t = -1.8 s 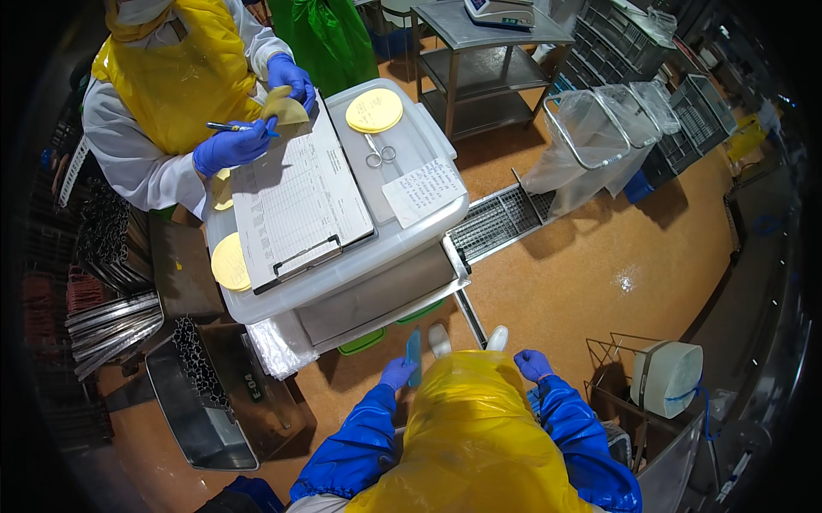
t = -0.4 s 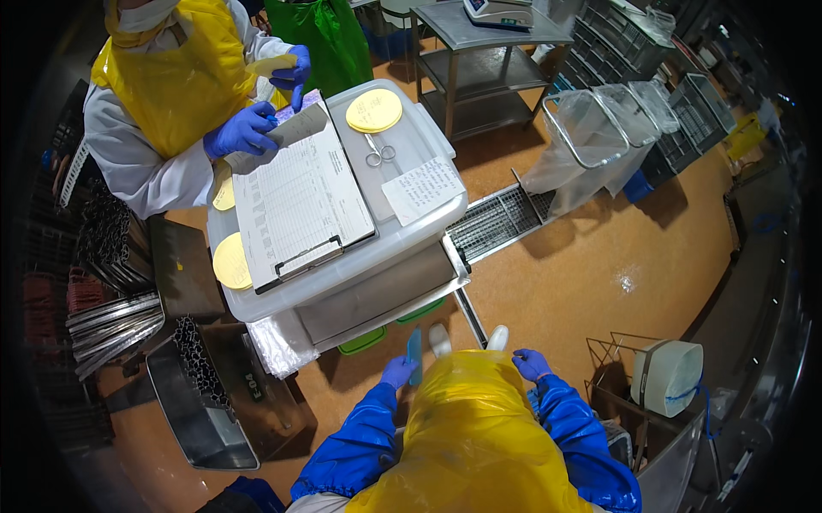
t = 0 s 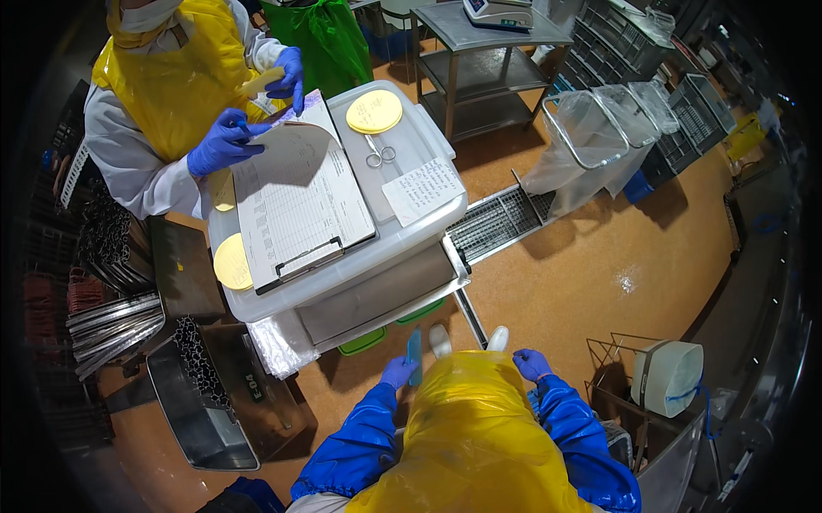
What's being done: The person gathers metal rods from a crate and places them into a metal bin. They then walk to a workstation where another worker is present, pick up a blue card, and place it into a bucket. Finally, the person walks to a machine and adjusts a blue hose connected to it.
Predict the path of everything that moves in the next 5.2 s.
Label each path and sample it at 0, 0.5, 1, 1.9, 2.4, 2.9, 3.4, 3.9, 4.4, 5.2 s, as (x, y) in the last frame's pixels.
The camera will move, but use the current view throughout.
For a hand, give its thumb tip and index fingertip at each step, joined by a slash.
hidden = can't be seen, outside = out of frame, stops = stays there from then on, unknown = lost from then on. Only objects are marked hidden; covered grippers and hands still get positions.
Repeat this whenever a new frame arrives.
blue plastic scraper card: (414, 355) (414, 357) (414, 355) (336, 422) (280, 417) (274, 401) (275, 396) (290, 406) (267, 388) (225, 350)
blue pen: (265, 198) (265, 198) (265, 198) (265, 198) (265, 198) (265, 198) (265, 198) (265, 198) (269, 196) (300, 126)
left hand: (416, 362)/(415, 361) (416, 364)/(415, 363) (416, 362)/(414, 359) (333, 420)/(329, 421) (278, 423)/(282, 429) (268, 417)/(270, 423) (270, 417)/(272, 423) (281, 418)/(285, 422) (261, 397)/(261, 401) (214, 356)/(219, 362)
right hand: (513, 359)/(515, 355) (513, 363)/(515, 359) (513, 358)/(515, 355) (474, 340)/(474, 333) (424, 504)/(426, 500) outside (294, 472)/(291, 459) (312, 500)/(308, 488) (297, 182)/(299, 179) (301, 123)/(313, 124)

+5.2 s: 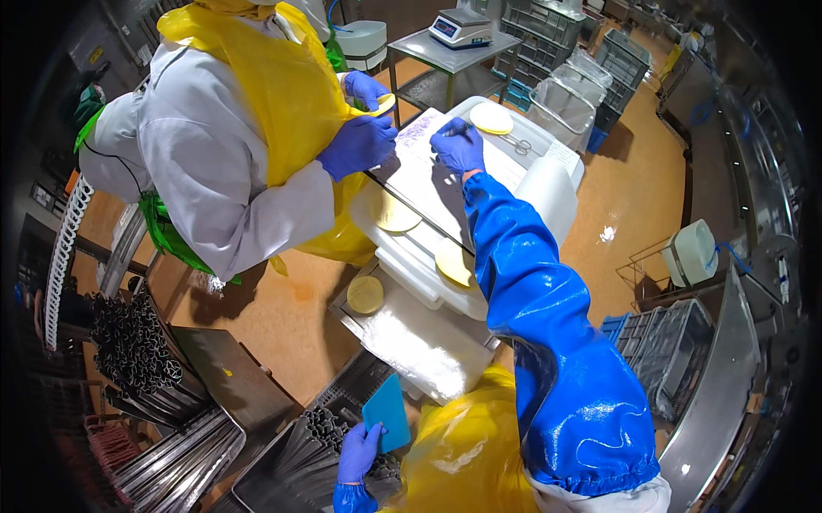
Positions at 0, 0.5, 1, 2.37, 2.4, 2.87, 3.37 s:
blue plastic scraper card: (387, 414) (386, 413) (387, 411) (473, 399) (487, 392) (615, 270) (602, 174)
left hand: (379, 426)/(383, 431) (377, 426)/(381, 430) (378, 423)/(383, 428) (462, 407)/(448, 410) (474, 403)/(459, 406) (612, 273)/(602, 272) (602, 169)/(594, 172)
right hand: (433, 136)/(438, 137) (424, 147)/(434, 151) (424, 148)/(432, 149) (597, 165)/(597, 173) (610, 186)/(609, 194) (618, 311)/(614, 317) (689, 267)/(688, 270)

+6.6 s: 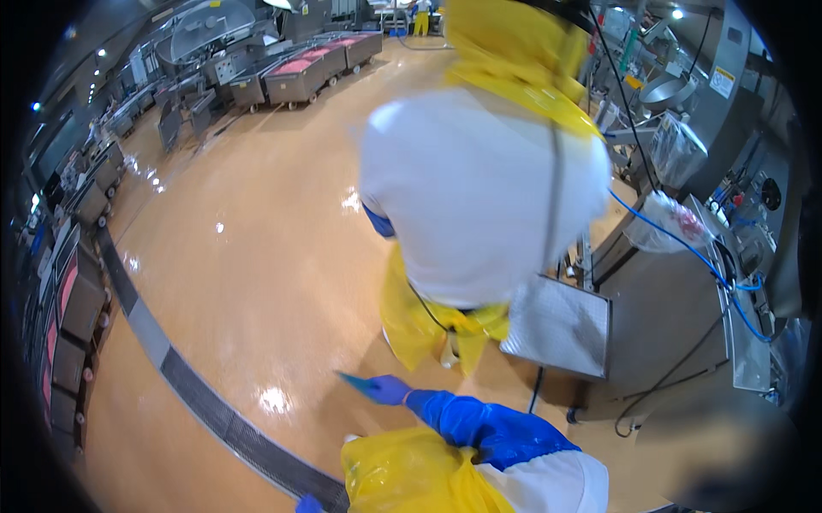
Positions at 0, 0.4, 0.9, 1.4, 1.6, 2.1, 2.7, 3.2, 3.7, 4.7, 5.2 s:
blue plastic scraper card: (360, 383) (291, 280) (276, 175) (398, 136) (438, 140) (419, 116) (460, 147) (476, 139) (496, 127) stops
left hand: (302, 474)/(306, 478) (270, 284)/(276, 287) (264, 190)/(268, 195) (341, 129)/(344, 132) (367, 116)/(369, 120) (441, 67)/(447, 72) (482, 67)/(488, 73) (497, 65)/(501, 72) (480, 81)/(482, 89) (475, 86)/(477, 92) (459, 103)/(459, 108)
right hand: (373, 394)/(374, 391) (294, 281)/(294, 286) (281, 164)/(279, 174) (396, 137)/(395, 142) (435, 141)/(434, 144) (418, 116)/(415, 120) (457, 144)/(456, 151) (475, 136)/(472, 141) (494, 125)/(491, 128) (488, 126)/(486, 128) (495, 125)/(492, 126)

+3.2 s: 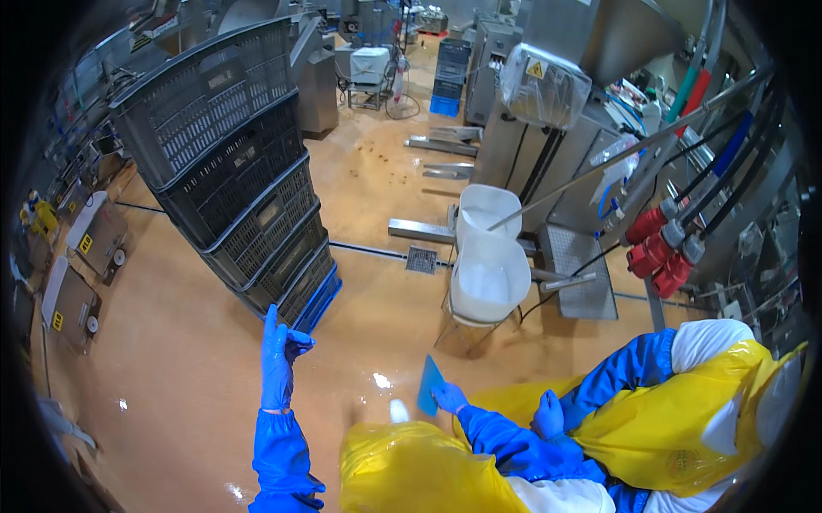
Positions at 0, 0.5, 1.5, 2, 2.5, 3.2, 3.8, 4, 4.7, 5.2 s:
blue plastic scraper card: (430, 386) (422, 348) (390, 361) (390, 347) (463, 129) (471, 202) (473, 226) (473, 226) (473, 226) (468, 234)
left hand: (279, 323)/(274, 307) (270, 373)/(276, 366) (278, 386)/(282, 379) (288, 417)/(291, 415) (274, 457)/(277, 459) (270, 401)/(274, 404) (328, 291)/(330, 293) (346, 257)/(348, 262) (337, 252)/(336, 255) (354, 245)/(353, 250)
right hand: (432, 388)/(434, 392) (426, 352)/(422, 358) (395, 362)/(393, 367) (394, 348)/(390, 354) (417, 152)/(432, 146) (414, 379)/(420, 382) (409, 307)/(409, 310) (405, 259)/(405, 262) (470, 235)/(471, 238) (463, 231)/(475, 232)

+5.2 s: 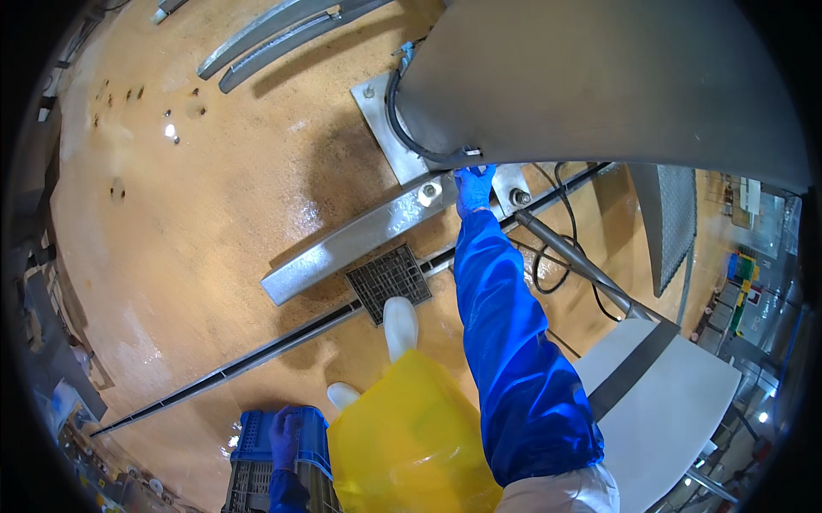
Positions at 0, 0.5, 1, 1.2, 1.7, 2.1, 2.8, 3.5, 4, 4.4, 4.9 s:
blue plastic scraper card: (473, 168) (467, 168) (462, 169) (411, 236) (658, 390) (632, 390) (632, 390) hidden hidden hidden hidden
left hand: (290, 416)/(290, 409) (303, 418)/(303, 413) (301, 410)/(302, 404) (293, 404)/(296, 394) (297, 500)/(294, 477) outside/(358, 504) outside outside outside outside outside
right hand: (456, 167)/(484, 149) (463, 163)/(477, 146) (464, 170)/(492, 156) (456, 241)/(459, 231) (616, 507)/(627, 483) unknown

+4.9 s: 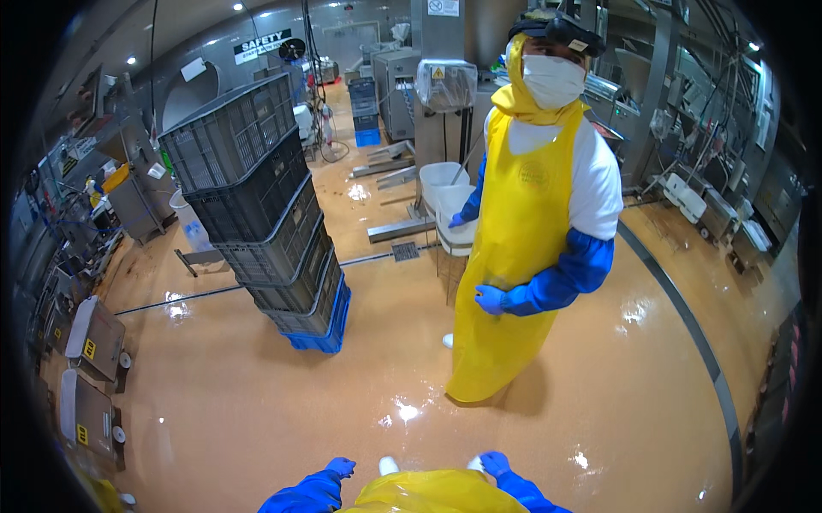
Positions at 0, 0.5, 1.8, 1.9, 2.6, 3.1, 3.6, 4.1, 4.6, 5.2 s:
left hand: (359, 462)/(357, 466) (448, 425)/(447, 426) (555, 298)/(552, 306) (543, 301)/(540, 309) (559, 214)/(555, 219) (560, 261)/(561, 269) (574, 270)/(572, 276) (579, 277)/(579, 281) stops
right hand: (479, 459)/(479, 463) (554, 426)/(551, 426) (638, 323)/(639, 325) (635, 289)/(635, 292) (592, 246)/(593, 248) (553, 211)/(554, 214) (546, 228)/(544, 229) (542, 235)/(540, 237) (549, 236)/(548, 238) (554, 232)/(554, 233)

